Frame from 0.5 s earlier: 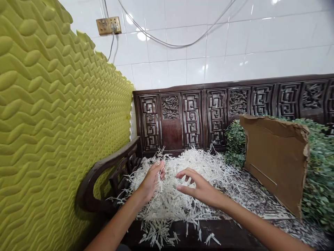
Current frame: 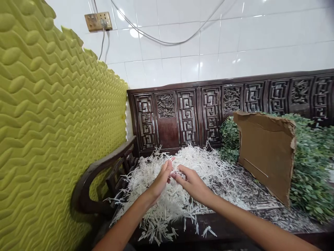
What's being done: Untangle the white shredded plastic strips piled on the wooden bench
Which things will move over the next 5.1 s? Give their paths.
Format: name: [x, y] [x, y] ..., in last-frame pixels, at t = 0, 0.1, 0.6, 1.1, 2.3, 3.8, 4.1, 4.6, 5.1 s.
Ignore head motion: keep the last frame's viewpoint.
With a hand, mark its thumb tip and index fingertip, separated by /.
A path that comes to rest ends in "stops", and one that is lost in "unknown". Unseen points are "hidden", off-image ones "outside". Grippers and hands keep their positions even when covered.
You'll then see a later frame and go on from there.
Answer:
white plastic branching strand: [173, 173] [173, 171] [172, 169] [173, 175] [169, 180] [168, 175] stops
left hand: [170, 162]/[174, 158] [173, 165]/[173, 159] [174, 173]/[161, 154] [174, 179]/[177, 171] [161, 164]/[160, 171] [166, 167]/[163, 174] [165, 167]/[165, 173] stops
right hand: [172, 176]/[173, 179] [175, 172]/[176, 178] [176, 173]/[178, 167] [175, 173]/[176, 179] [169, 189]/[176, 199] [168, 176]/[176, 182] [170, 175]/[176, 181] stops

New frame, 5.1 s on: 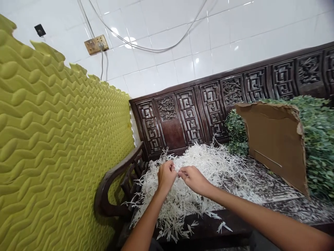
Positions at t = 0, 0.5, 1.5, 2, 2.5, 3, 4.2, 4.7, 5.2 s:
white plastic branching strand: [177, 174] [177, 172] [163, 183] [176, 180] [154, 234] [176, 181] [174, 173] [180, 175] [182, 169]
left hand: [172, 169]/[173, 172] [172, 162]/[177, 162] unknown
right hand: [180, 174]/[183, 181] [182, 173]/[185, 179] [167, 186]/[176, 196] [178, 182]/[187, 190] [171, 222]/[178, 229] [178, 178]/[183, 187] [176, 174]/[175, 168] [180, 174]/[181, 173] [181, 171]/[182, 169]

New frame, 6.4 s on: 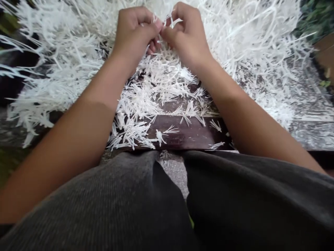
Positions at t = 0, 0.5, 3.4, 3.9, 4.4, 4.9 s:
white plastic branching strand: [163, 25] [169, 23] [171, 46] [170, 39] [172, 45] [172, 54]
left hand: [166, 27]/[161, 33] [166, 22]/[163, 33] [168, 29]/[166, 40] [171, 27]/[166, 36] [178, 28]/[165, 50] [178, 42]/[167, 59]

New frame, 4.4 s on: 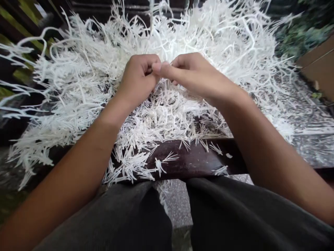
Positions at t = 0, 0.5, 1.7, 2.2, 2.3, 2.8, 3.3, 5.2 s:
white plastic branching strand: [166, 78] [167, 84] [179, 71] [167, 84] [167, 84] [167, 85] [167, 86] [174, 69]
left hand: [170, 63]/[160, 82] [171, 73]/[163, 88] [156, 47]/[149, 65] [167, 72]/[156, 79] [168, 72]/[156, 79] [173, 66]/[160, 81] [174, 66]/[157, 79] [166, 46]/[166, 33]
right hand: [155, 66]/[177, 82] [162, 88]/[180, 96] unknown

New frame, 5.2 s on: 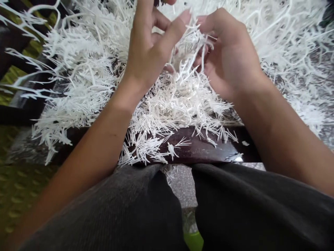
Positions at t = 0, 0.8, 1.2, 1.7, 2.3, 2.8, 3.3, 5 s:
white plastic branching strand: [192, 43] [196, 46] [193, 44] [185, 49] [183, 57] [179, 59] [184, 49] [196, 48]
left hand: [188, 9]/outside [184, 5]/[189, 39] [196, 18]/[190, 43] [190, 15]/[186, 33] [180, 28]/[173, 45] [164, 36]/[165, 45] [193, 11]/[190, 33] [196, 31]/[183, 46]
right hand: [201, 30]/[207, 38] [203, 27]/[207, 42] [195, 36]/[200, 37] [185, 33]/[192, 53] [185, 42]/[193, 64] [184, 50]/[198, 72] [188, 32]/[183, 41] [202, 36]/[211, 39]

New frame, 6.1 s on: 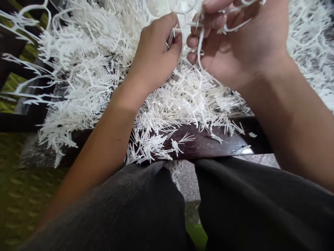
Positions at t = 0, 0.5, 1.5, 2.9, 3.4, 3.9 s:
white plastic branching strand: hidden [206, 34] [193, 36] [183, 31] [181, 44] [180, 48]
left hand: [174, 48]/[184, 48] [173, 54]/[183, 55] [186, 30]/[182, 48] [150, 19]/[168, 18] [190, 15]/[183, 28] [193, 17]/[185, 32]

